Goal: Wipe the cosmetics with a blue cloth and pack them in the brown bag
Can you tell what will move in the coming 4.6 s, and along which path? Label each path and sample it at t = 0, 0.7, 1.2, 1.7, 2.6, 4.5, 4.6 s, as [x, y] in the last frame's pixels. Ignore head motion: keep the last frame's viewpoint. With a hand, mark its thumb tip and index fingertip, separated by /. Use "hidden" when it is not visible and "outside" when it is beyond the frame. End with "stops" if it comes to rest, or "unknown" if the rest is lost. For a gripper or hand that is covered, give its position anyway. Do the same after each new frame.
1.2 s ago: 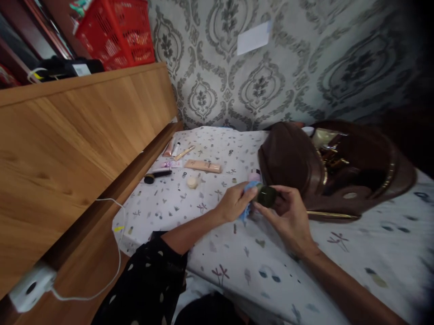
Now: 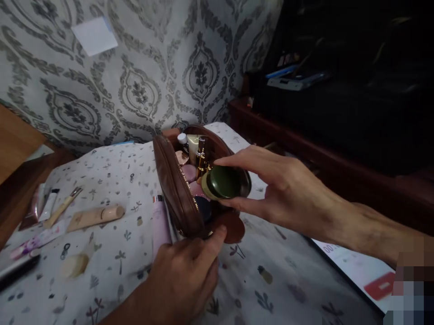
blue cloth: [183, 252] [176, 215] [179, 212] [178, 215] [162, 247] [68, 258] [61, 260]
left hand: [212, 259]/[225, 229] [201, 237]/[227, 212] [202, 236]/[206, 233] [205, 237]/[194, 240] [196, 272]/[197, 254] [74, 266]/[78, 255] [71, 265]/[78, 255]
right hand: [219, 199]/[213, 173] [230, 200]/[220, 180] [233, 207]/[221, 180] [232, 197]/[222, 166] [203, 211]/[190, 202] [160, 272]/[149, 275] [113, 322]/[111, 308]

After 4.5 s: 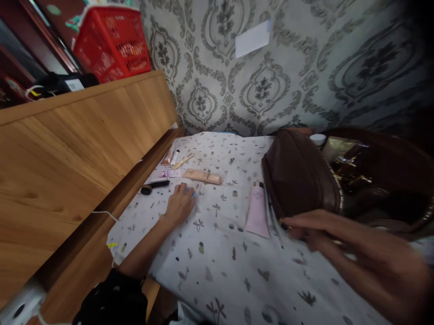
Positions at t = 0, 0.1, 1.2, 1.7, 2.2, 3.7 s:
blue cloth: [189, 190] [186, 189] [228, 207] [226, 211] [220, 212] hidden
left hand: [192, 197]/[192, 192] [191, 195]/[192, 192] [226, 201]/[236, 197] [241, 222]/[233, 199] [233, 217]/[222, 214] unknown
right hand: [306, 226]/[290, 223] [264, 229]/[254, 224] [241, 213]/[234, 205] [235, 213]/[233, 208] [235, 218]/[238, 209] unknown

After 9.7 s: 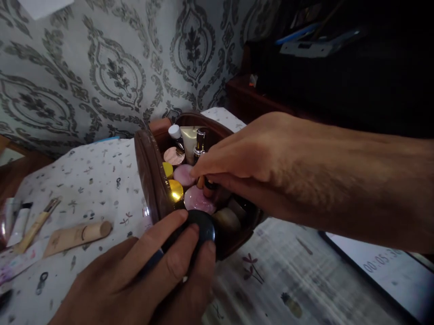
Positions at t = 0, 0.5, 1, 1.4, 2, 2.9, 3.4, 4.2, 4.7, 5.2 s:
blue cloth: [155, 259] [120, 311] outside outside outside outside outside outside [117, 322] outside
small black-lidded jar: hidden hidden outside outside outside [138, 290] [138, 298] [148, 277] [151, 279] [149, 288]
left hand: [176, 274]/[212, 258] [126, 293]/[177, 265] [79, 282]/[96, 256] [40, 314]/[56, 284] outside outside/[131, 318] [89, 309]/[125, 289] outside/[124, 323] [136, 319]/[128, 321] outside

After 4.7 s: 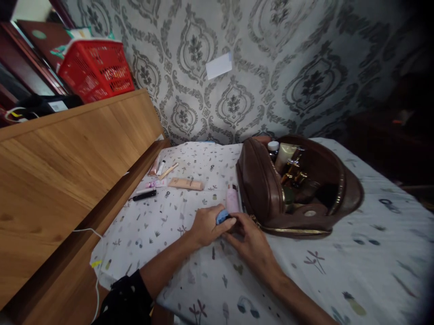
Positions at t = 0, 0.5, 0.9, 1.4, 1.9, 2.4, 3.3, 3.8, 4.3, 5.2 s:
blue cloth: [222, 217] [217, 215] [213, 232] [209, 215] [251, 165] [248, 171] hidden hidden hidden [255, 190]
green-lidded jar: [288, 196] [288, 196] [288, 196] [288, 196] [288, 196] [288, 196] [288, 196] [288, 196] [284, 186] [276, 171]
small black-lidded jar: [231, 221] [230, 223] [220, 228] [210, 231] [226, 225] [220, 230] [218, 235] [225, 233] stops
left hand: [235, 217]/[223, 223] [227, 212]/[223, 220] [218, 210]/[218, 213] [210, 212]/[209, 215] [257, 171]/[275, 167] [259, 175]/[279, 166] [158, 181]/[159, 181] unknown
right hand: [225, 229]/[225, 220] [225, 228]/[225, 212] [230, 234]/[225, 213] [216, 232]/[219, 213] [232, 231]/[233, 209] [226, 240]/[224, 213] [220, 244]/[213, 224] [317, 170]/[299, 173] [289, 181]/[280, 186] [276, 179]/[274, 176]

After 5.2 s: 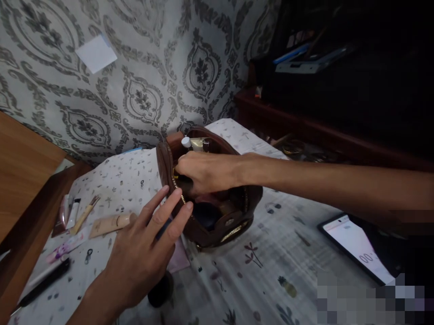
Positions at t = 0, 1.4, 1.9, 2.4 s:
green-lidded jar: [184, 183] hidden [206, 174] hidden
left hand: [167, 227]/[190, 206] [173, 235]/[189, 215] [169, 234]/[190, 211] [200, 209]/[203, 209]

